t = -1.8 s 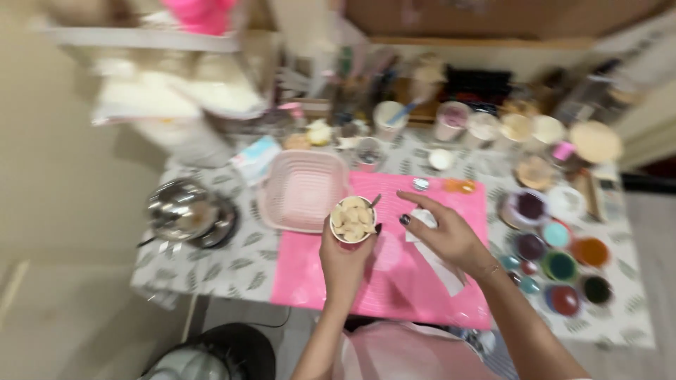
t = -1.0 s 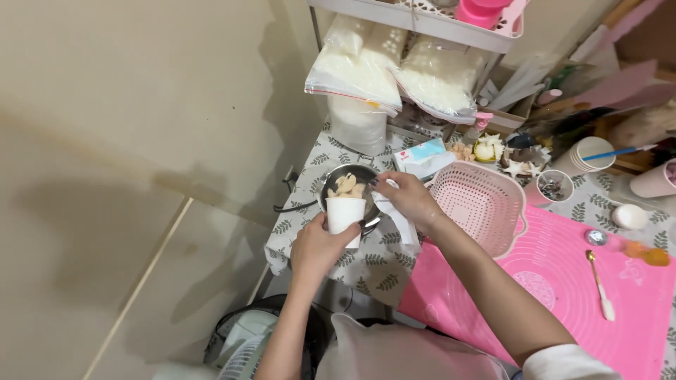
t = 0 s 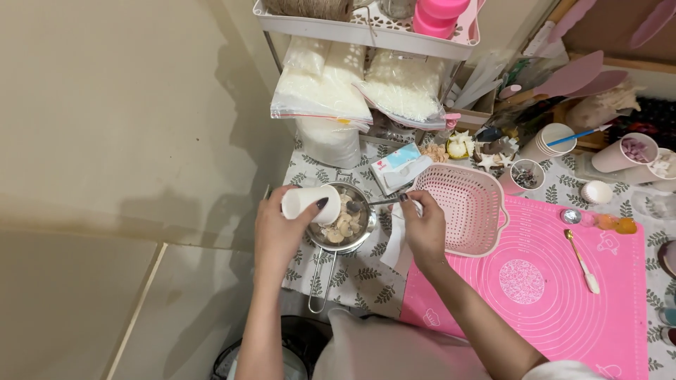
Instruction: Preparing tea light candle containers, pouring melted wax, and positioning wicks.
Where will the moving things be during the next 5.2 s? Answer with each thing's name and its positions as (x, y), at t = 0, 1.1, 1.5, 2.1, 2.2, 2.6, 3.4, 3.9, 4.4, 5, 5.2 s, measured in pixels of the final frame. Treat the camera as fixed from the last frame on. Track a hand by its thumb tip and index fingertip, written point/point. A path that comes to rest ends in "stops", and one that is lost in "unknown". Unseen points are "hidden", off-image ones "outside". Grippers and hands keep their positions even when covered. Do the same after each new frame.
white paper cup: (312, 204) (288, 215) (351, 240) (528, 323) (549, 315) (576, 301) (574, 287) (566, 268) (528, 274) (553, 276) (556, 277)
silver metal spoon: (378, 203) (379, 207) (383, 246) (556, 310) (576, 311) (631, 306) (604, 286) outside outside stops
white tissue: (397, 239) (412, 246) (421, 294) outside outside outside (647, 345) outside (608, 326) (666, 363) outside
gold spoon with white handle: (582, 262) (582, 262) (582, 262) (582, 262) (582, 262) (582, 262) (582, 262) (582, 262) (582, 262) (638, 285) outside
left hand: (316, 211)/(294, 192) (256, 217)/(273, 207) (317, 240)/(335, 227) (536, 362)/(527, 299) (555, 348)/(542, 294) (580, 320)/(572, 276) (577, 305)/(572, 265) (592, 291)/(568, 265) (554, 294)/(538, 279) (562, 292)/(550, 255) (568, 295)/(551, 256)
right hand: (401, 201)/(400, 201) (417, 206)/(413, 205) (421, 248)/(415, 241) (580, 308)/(557, 301) (602, 320)/(581, 304) (656, 329)/(645, 315) (630, 285)/(620, 281) outside (607, 269)/(604, 273) (648, 312)/(647, 303) outside

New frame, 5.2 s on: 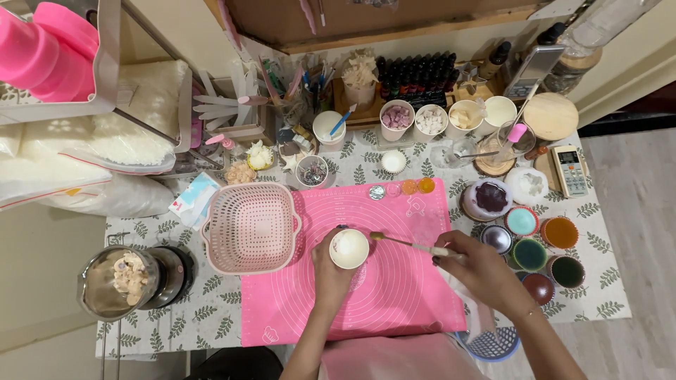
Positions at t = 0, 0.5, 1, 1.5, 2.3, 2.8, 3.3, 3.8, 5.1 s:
white paper cup: (349, 249) (361, 268) (382, 262) (363, 275) (231, 328) (222, 350) (247, 341) (331, 310) (361, 145)
white tissue: (473, 310) (455, 324) (450, 325) (447, 329) (368, 360) (364, 373) outside outside (519, 302)
gold spoon with white handle: (414, 245) (431, 232) (423, 235) (421, 238) (332, 265) (336, 281) (357, 291) (419, 280) (494, 215)
left hand: (362, 261)/(340, 231) (373, 284)/(359, 257) (395, 285)/(392, 274) (362, 272)/(359, 251) (260, 321)/(245, 286) (268, 336)/(230, 297) (287, 336)/(251, 292) (350, 309)/(326, 266) (369, 159)/(346, 143)
right hand: (441, 262)/(441, 246) (447, 259)/(443, 249) (440, 259)/(429, 252) (446, 264)/(434, 254) (366, 288)/(360, 278) (370, 306)/(362, 290) (396, 323)/(388, 305) (460, 308)/(447, 303) (531, 239)/(520, 233)

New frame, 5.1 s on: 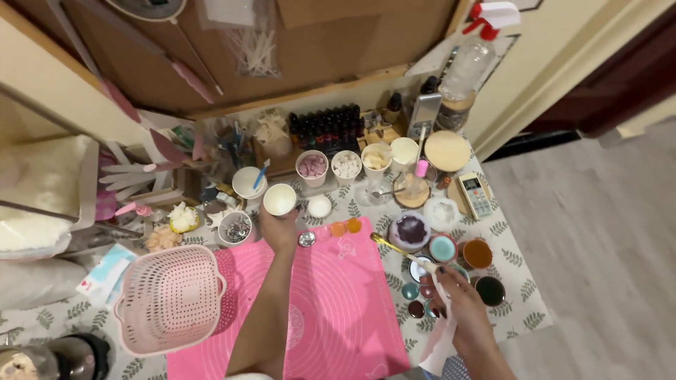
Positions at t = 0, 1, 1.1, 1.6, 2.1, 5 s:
white tissue: (440, 340) (289, 220) (281, 214) (324, 305) outside outside
gold spoon with white handle: (407, 254) (267, 167) (262, 163) (261, 184) stops
pink plastic basket: (170, 299) (170, 299) (170, 299) (177, 296) (249, 303) outside
left hand: (295, 211)/(271, 198) (199, 379)/(174, 377) outside (190, 326)/(201, 316) (223, 338)/(235, 331) unknown
right hand: (442, 273)/(434, 268) (265, 166)/(272, 166) (256, 168)/(265, 169) (325, 268)/(317, 259) (349, 357)/(343, 345) (304, 375)/(301, 377)

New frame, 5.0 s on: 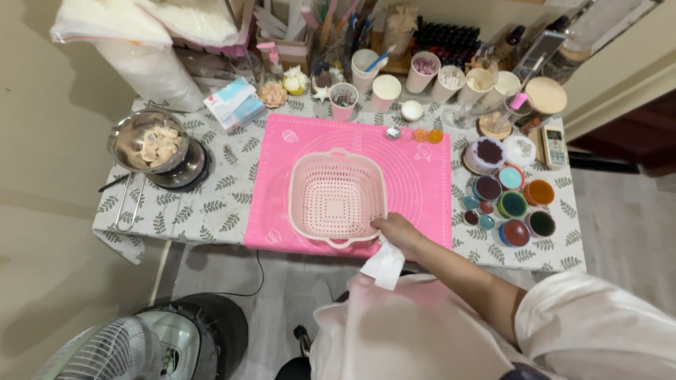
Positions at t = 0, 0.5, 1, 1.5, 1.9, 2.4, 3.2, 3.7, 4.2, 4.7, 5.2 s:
white tissue: (384, 264) (386, 252) (398, 235) (398, 222) (399, 236) (409, 245) (224, 239) (232, 244) stops
pink plastic basket: (337, 197) (340, 191) (355, 179) (357, 168) (365, 165) (360, 157) stops
cardboard box of tea light tins: hidden hidden hidden (264, 282) (279, 205) (281, 180) (290, 178) (282, 176) stops
handful of silver tea light tins: hidden hidden hidden hidden hidden hidden hidden hidden (270, 160) (303, 91) (358, 178)
right hand: (375, 221)/(367, 226) (377, 213)/(371, 218) (389, 196)/(384, 195) (391, 181)/(388, 184) (400, 195)/(398, 201) (432, 217)/(427, 213) (276, 146)/(283, 122) (273, 184)/(274, 148) (274, 182)/(275, 149) (302, 125)/(304, 99) (364, 188)/(382, 158)

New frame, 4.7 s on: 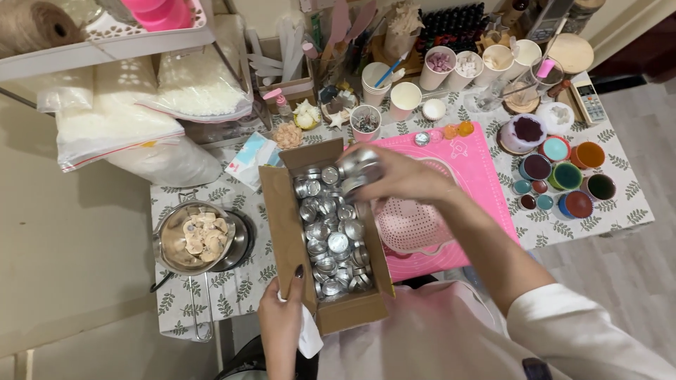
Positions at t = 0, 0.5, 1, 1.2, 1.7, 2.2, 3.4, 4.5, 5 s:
handful of silver tea light tins: (358, 173) (407, 214) (415, 210) (415, 210) (415, 210) (415, 210) hidden hidden hidden
handful of silver tea light tins: hidden hidden hidden hidden (323, 240) (328, 218) (411, 208) hidden hidden
handful of silver tea light tins: hidden hidden hidden hidden hidden hidden hidden (329, 234) (374, 191)
right hand: (357, 201)/(344, 166) (412, 219)/(419, 182) (343, 277)/(308, 230) (346, 277)/(314, 238) (330, 263)/(317, 237) (321, 227)/(313, 214) (352, 280)/(324, 232) (325, 249)/(328, 235) (356, 193)/(353, 188)

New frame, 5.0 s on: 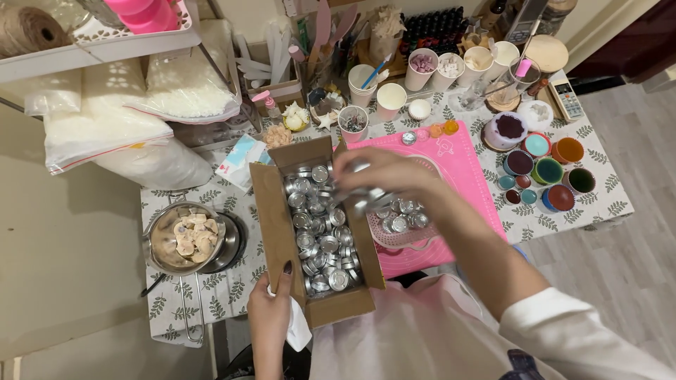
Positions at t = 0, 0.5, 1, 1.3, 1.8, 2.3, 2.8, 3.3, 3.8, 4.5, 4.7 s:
white tissue: (298, 327) (297, 326) (303, 327) (303, 323) (298, 325) (295, 321) (285, 321) (286, 321) (287, 322) (290, 318) (291, 318)
handful of silver tea light tins: (360, 188) (395, 192) (398, 203) hidden hidden hidden hidden hidden hidden hidden hidden
handful of silver tea light tins: hidden hidden hidden hidden (313, 234) (313, 219) (403, 170) (410, 199) (402, 202) hidden hidden
left hand: (287, 270)/(284, 276) (285, 268)/(283, 275) (289, 270)/(287, 274) (287, 269)/(285, 270) (287, 268)/(283, 271) (279, 263)/(282, 271) (278, 259)/(276, 271) stops
right hand: (343, 190)/(340, 185) (384, 183)/(389, 170) (315, 256)/(314, 210) (315, 263)/(306, 217) (313, 250)/(310, 217) (309, 237)/(309, 220) (392, 178)/(384, 160) (408, 203)/(404, 191) (317, 290)/(296, 251) (322, 278)/(306, 249) (319, 266)/(308, 249)

